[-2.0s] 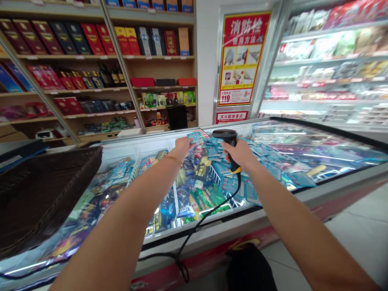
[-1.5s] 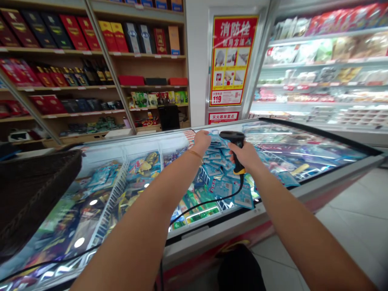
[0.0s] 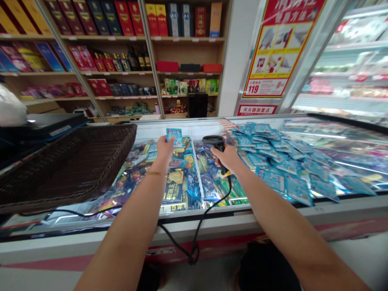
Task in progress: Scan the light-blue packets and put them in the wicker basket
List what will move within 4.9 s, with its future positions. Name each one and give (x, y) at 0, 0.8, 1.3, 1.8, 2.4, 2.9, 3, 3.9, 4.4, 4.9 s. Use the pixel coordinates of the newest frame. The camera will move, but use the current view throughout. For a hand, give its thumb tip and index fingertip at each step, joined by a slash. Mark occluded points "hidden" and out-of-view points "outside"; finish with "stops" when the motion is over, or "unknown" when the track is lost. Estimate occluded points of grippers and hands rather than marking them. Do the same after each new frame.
black barcode scanner: (216, 145) (207, 148) (207, 147) (259, 135) (276, 137) (226, 134) (219, 138) (219, 145) stops
light-blue packet: (175, 138) (183, 140) (181, 140) (223, 142) (256, 154) hidden hidden hidden hidden hidden
light-blue packet: hidden (158, 146) (158, 146) (158, 146) (158, 146) (158, 146) (158, 146) (146, 148) (167, 136) (172, 146)
left hand: (173, 138)/(172, 138) (183, 143)/(180, 140) (182, 142)/(178, 140) (222, 143)/(216, 140) (255, 157)/(258, 154) (172, 142)/(167, 135) (165, 148)/(159, 141) (152, 148)/(148, 147) (167, 138)/(167, 138) (174, 140)/(174, 142)
right hand: (209, 149)/(214, 151) (203, 156)/(207, 159) (203, 156)/(209, 158) (248, 139)/(254, 143) (266, 140)/(270, 145) (220, 139)/(223, 142) (213, 141)/(217, 144) (214, 150)/(219, 152) (212, 151)/(218, 153) (211, 152)/(217, 154)

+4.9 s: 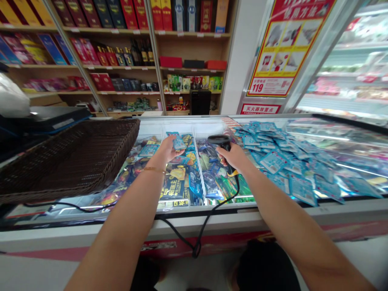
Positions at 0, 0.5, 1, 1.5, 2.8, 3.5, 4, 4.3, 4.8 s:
black barcode scanner: (222, 144) (213, 145) (212, 146) (223, 141) (282, 133) (225, 142) (222, 144) (217, 145) (213, 147)
light-blue packet: (176, 141) (184, 139) (184, 139) (194, 137) hidden hidden hidden hidden hidden
light-blue packet: (148, 150) (148, 150) (148, 150) (148, 150) (148, 150) (148, 149) (175, 139) (185, 139) (185, 140)
left hand: (177, 136)/(177, 138) (189, 142)/(183, 139) (187, 141)/(183, 139) (195, 142)/(189, 140) (230, 137)/(232, 136) (159, 148)/(153, 147) (179, 138)/(174, 138) (187, 138)/(182, 137) (188, 138)/(184, 137)
right hand: (215, 149)/(220, 151) (210, 153)/(215, 156) (210, 156)/(215, 158) (217, 147)/(222, 150) (270, 136)/(275, 141) (216, 144)/(222, 148) (214, 149)/(220, 152) (211, 153)/(216, 156) (210, 158)/(215, 160)

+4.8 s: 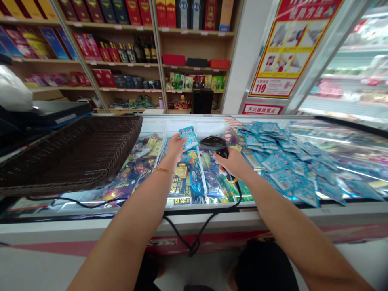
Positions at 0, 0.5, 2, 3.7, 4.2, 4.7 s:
black barcode scanner: (216, 145) (216, 147) (337, 140) (220, 140) (219, 135) (199, 129)
light-blue packet: (189, 137) (188, 138) (286, 145) hidden hidden hidden
left hand: (191, 136)/(187, 135) (191, 137)/(186, 135) (276, 147)/(273, 136) unknown
right hand: (213, 156)/(219, 158) (214, 157)/(219, 159) (317, 143)/(324, 148) (211, 142)/(215, 147) (227, 134)/(208, 137) (218, 140)/(210, 138)

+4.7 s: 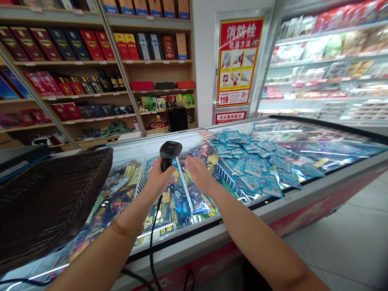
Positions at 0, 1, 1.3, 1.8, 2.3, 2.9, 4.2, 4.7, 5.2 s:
black barcode scanner: (169, 154) (161, 161) (154, 165) (162, 170) (165, 169) (165, 170) (151, 156) (165, 166) (165, 165)
light-blue packet: hidden (239, 144) (186, 148) (181, 153) (180, 150) (180, 151) (66, 198) stops
light-blue packet: hidden hidden hidden hidden hidden hidden hidden (252, 178) (199, 157)
left hand: (177, 167)/(172, 162) (169, 174)/(165, 171) (163, 177)/(158, 176) (170, 180)/(165, 180) (173, 183)/(167, 182) (173, 180)/(168, 181) (164, 159)/(158, 163) (178, 171)/(171, 173) (179, 171)/(171, 173)
right hand: (186, 161)/(181, 158) (235, 143)/(240, 143) (183, 142)/(185, 145) (179, 151)/(183, 153) (180, 148)/(182, 152) (180, 149)/(183, 152) (215, 155)/(215, 156) (258, 188)/(246, 176) (197, 163)/(198, 153)

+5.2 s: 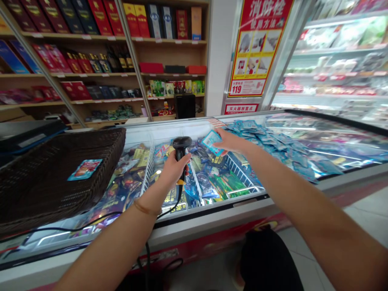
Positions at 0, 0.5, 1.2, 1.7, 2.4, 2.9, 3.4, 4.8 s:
black barcode scanner: (181, 146) (179, 145) (189, 149) (191, 149) (132, 129) (57, 143) (161, 134) (186, 146)
light-blue packet: (213, 142) (198, 143) (201, 134) (202, 132) (165, 134) (136, 147) (99, 164) (99, 164)
left hand: (195, 153)/(186, 155) (192, 152)/(183, 155) (199, 162)/(192, 160) (201, 163)/(194, 161) (149, 134)/(141, 141) (79, 141)/(75, 148) (172, 133)/(168, 141) (199, 153)/(191, 157)
right hand: (211, 148)/(212, 138) (197, 140)/(200, 138) (202, 130)/(204, 136) (203, 126)/(206, 135) (169, 130)/(170, 133) (120, 140)/(120, 140) (197, 132)/(195, 131) (198, 133)/(199, 133)

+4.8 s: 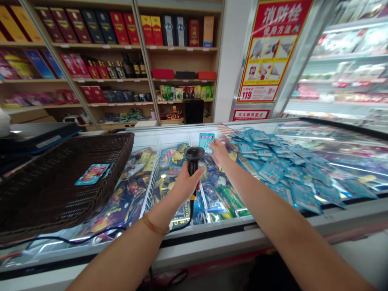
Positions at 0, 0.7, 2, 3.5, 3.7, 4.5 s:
black barcode scanner: (194, 157) (197, 157) (208, 159) (135, 148) (179, 149) (188, 157)
light-blue packet: (207, 142) hidden (216, 134) (95, 175) hidden hidden
left hand: (207, 166)/(198, 168) (209, 168)/(200, 169) (218, 176)/(210, 171) (146, 144)/(146, 155) (189, 151)/(184, 158) (198, 166)/(194, 166)

